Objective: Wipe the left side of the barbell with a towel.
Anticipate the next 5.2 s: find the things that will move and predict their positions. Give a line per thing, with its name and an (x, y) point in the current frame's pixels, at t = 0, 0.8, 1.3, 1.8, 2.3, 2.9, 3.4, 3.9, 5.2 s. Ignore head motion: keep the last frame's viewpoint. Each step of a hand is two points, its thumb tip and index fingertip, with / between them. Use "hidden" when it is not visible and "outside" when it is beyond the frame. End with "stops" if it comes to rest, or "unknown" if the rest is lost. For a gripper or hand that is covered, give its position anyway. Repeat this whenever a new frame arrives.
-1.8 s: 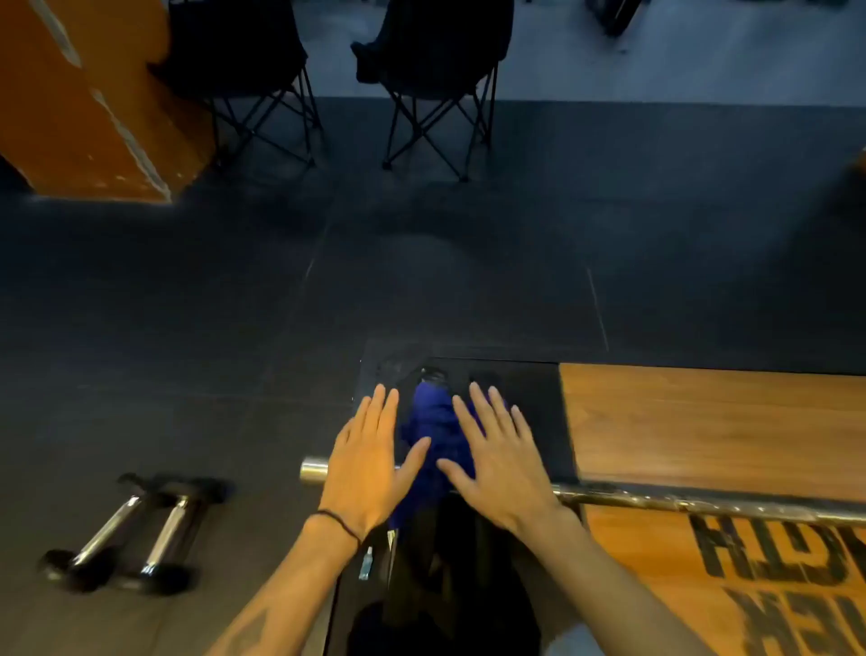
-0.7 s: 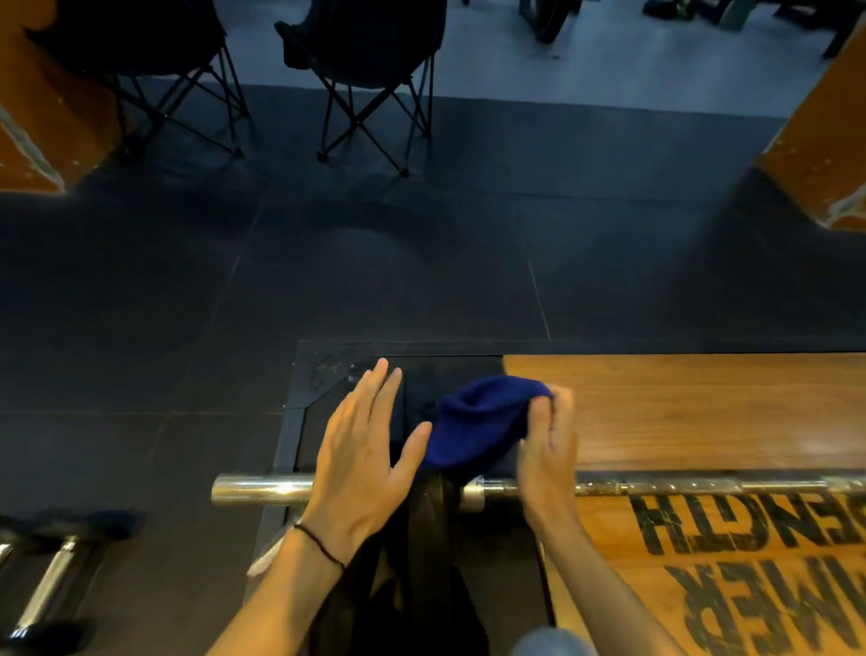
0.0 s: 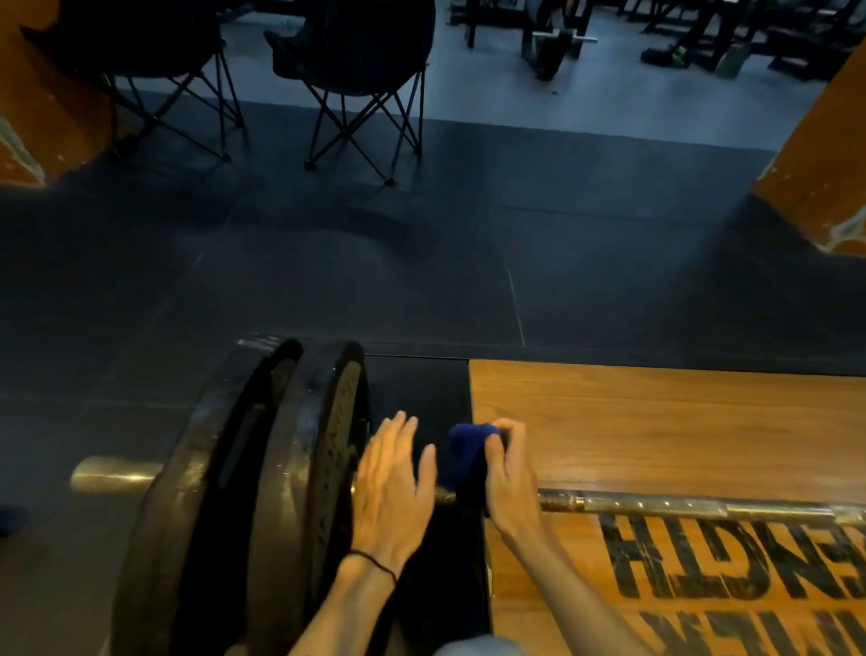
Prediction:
blue towel: (468, 453) (450, 462) (442, 467) (481, 473) (518, 486) (562, 478) (517, 486) (511, 486) hidden
left hand: (429, 447)/(411, 418) (422, 430)/(395, 403) (429, 430)/(399, 407) (441, 438)/(409, 416) (444, 440)/(411, 419) (436, 434)/(401, 418) stops
right hand: (490, 433)/(483, 431) (428, 492)/(435, 462) (420, 504)/(423, 471) (432, 507)/(436, 481) (524, 492)/(528, 482) (504, 496)/(512, 481) (514, 511)/(524, 482) (506, 497)/(511, 480) (421, 495)/(423, 473)

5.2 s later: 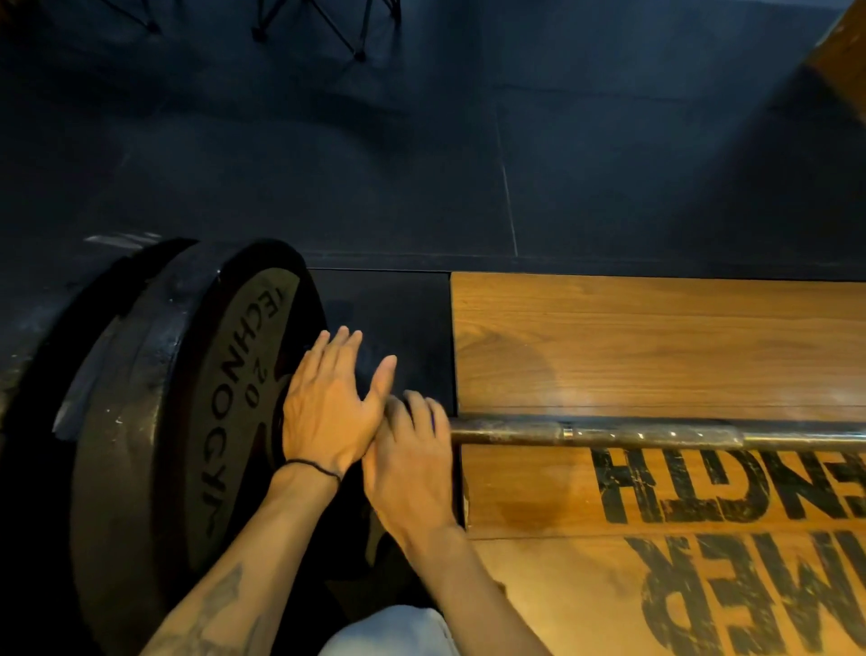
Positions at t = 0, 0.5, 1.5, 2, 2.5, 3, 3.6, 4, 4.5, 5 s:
blue towel: hidden (446, 405) (510, 409) (534, 416) (546, 418) (540, 416) (542, 412) (493, 418) (450, 416) (425, 415)
left hand: (389, 360)/(354, 334) (376, 364)/(350, 335) (371, 369)/(353, 339) (389, 364)/(352, 326) (388, 346)/(346, 303) (391, 349)/(354, 306) (384, 357)/(365, 342) (391, 355)/(357, 307) (391, 353)/(352, 303) (398, 361)/(362, 310)
right hand: (376, 432)/(381, 406) (422, 420)/(430, 405) (437, 430)/(451, 402) (468, 441)/(493, 407) (497, 462)/(531, 411) (494, 470)/(525, 416) (472, 461)/(506, 408) (484, 485)/(500, 408) (463, 492)/(472, 406) (440, 501)/(436, 417)

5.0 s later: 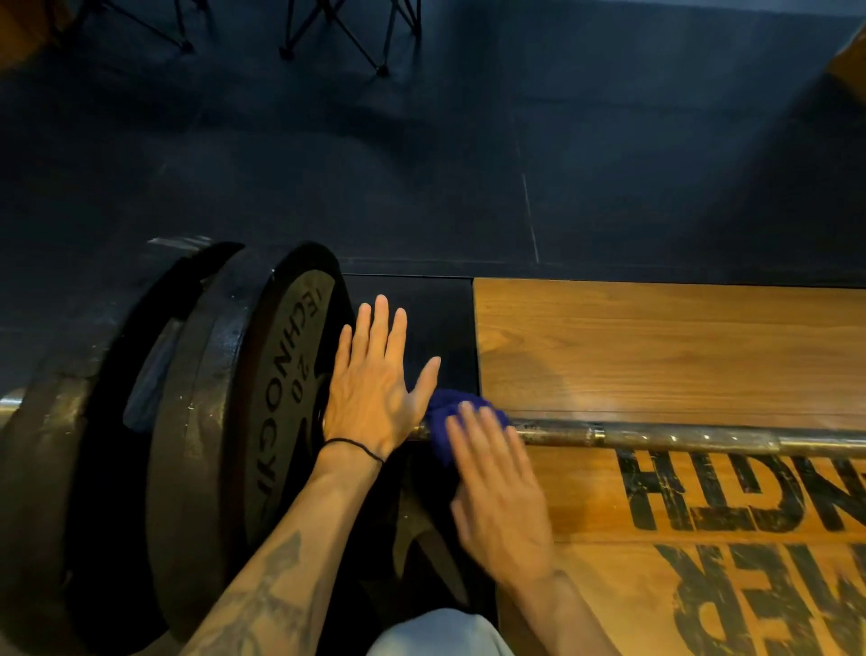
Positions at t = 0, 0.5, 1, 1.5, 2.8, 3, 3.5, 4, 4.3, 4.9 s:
blue towel: (455, 414) (450, 410) (455, 410) (449, 413) (572, 421) (601, 413) (605, 416) (630, 416) (507, 419) (504, 420)
right hand: (468, 499)/(467, 415) (444, 495)/(438, 414) (437, 488)/(430, 408) (420, 498)/(414, 416) (569, 482)/(588, 400) (500, 475)/(550, 398) (548, 487)/(589, 404) (587, 484)/(619, 407) (531, 481)/(530, 399) (506, 481)/(519, 400)

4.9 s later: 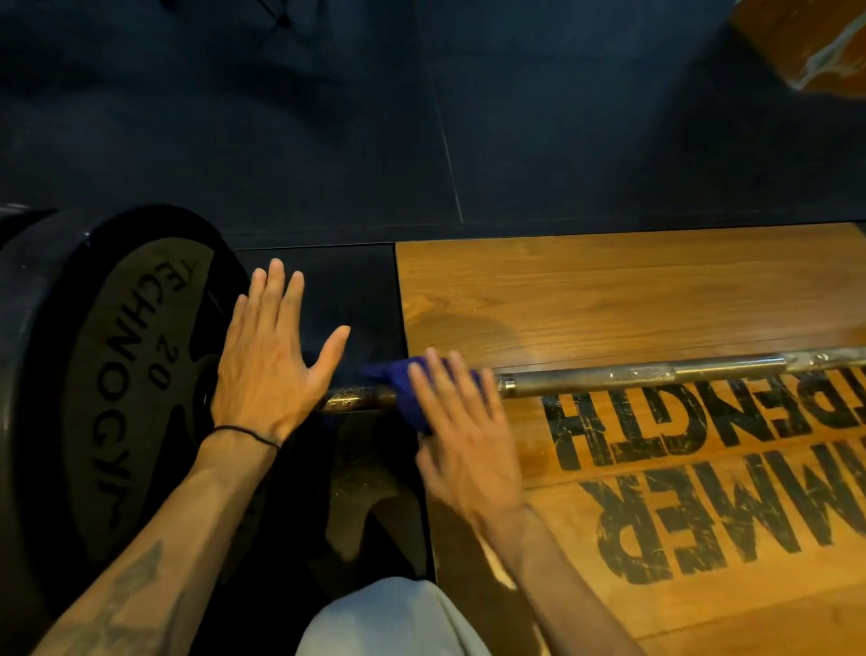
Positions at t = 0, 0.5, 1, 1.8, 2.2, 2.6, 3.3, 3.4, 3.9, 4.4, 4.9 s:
blue towel: (417, 383) (450, 379) (445, 381) (567, 362) (515, 369) (480, 377) (481, 377) (540, 373) (533, 373) (523, 376) (475, 374)
left hand: (340, 328)/(290, 274) (338, 326)/(288, 274) (339, 328)/(291, 277) (342, 327)/(293, 278) (351, 336)/(306, 281) (431, 338)/(393, 287) (454, 340)/(420, 289) stops
right hand: (425, 443)/(428, 360) (401, 421)/(443, 355) (396, 421)/(432, 361) (537, 373)/(568, 354) (517, 371)/(533, 353) (467, 374)/(490, 355) (491, 382)/(499, 361) (550, 361)/(553, 356) (553, 362)/(553, 360) (537, 364)/(538, 363) (493, 378)/(495, 358)

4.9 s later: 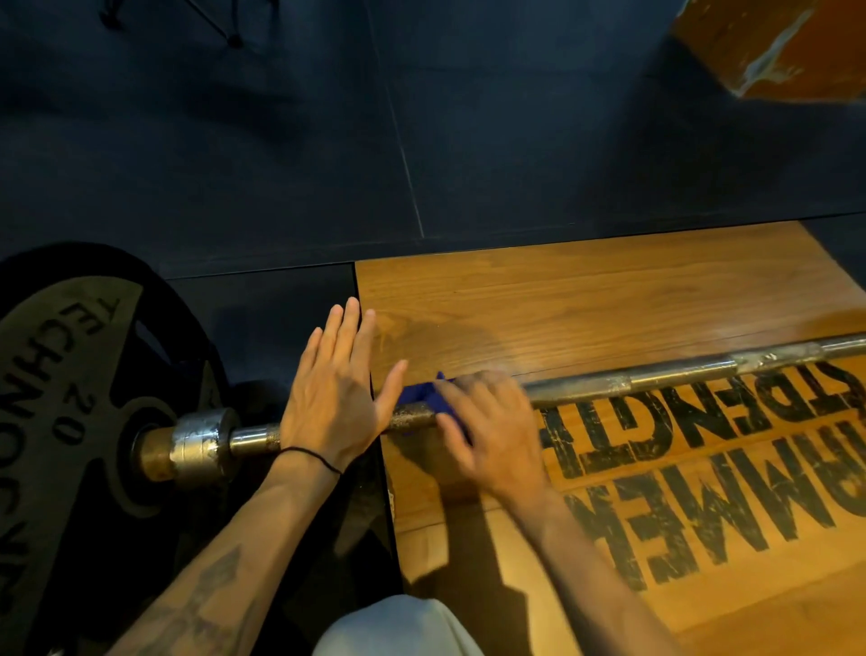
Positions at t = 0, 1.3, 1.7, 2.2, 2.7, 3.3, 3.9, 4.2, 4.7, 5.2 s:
blue towel: (430, 399) (580, 369) (517, 386) (498, 395) (501, 392) (594, 385) (597, 380) (478, 405) (483, 404) (485, 403)
right hand: (448, 402)/(451, 380) (548, 382)/(563, 357) (518, 426)/(540, 373) (495, 443)/(516, 385) (501, 437)/(525, 380) (558, 408)/(604, 366) (529, 418)/(576, 372) (462, 455)/(479, 395) (469, 422)/(492, 363) (445, 441)/(469, 375)

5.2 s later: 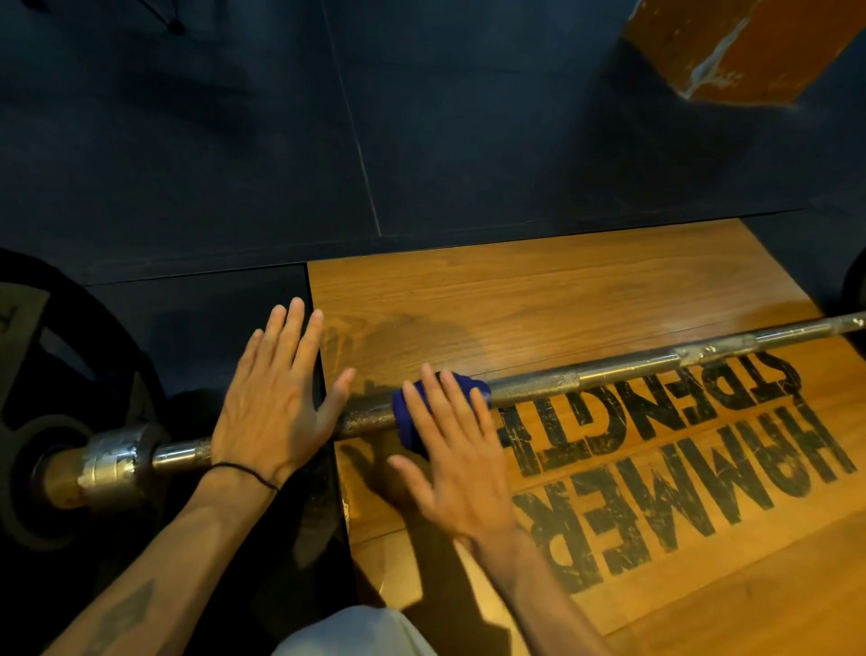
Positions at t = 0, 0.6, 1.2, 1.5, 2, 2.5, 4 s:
blue towel: (433, 407) (458, 399) (488, 387) (439, 396) (473, 384) (517, 379) (447, 391)
right hand: (392, 449)/(417, 379) (433, 422)/(449, 379) (468, 399)/(486, 371) (376, 416)/(406, 391) (405, 396)/(419, 388) (439, 388)/(446, 382) (448, 397)/(463, 380)

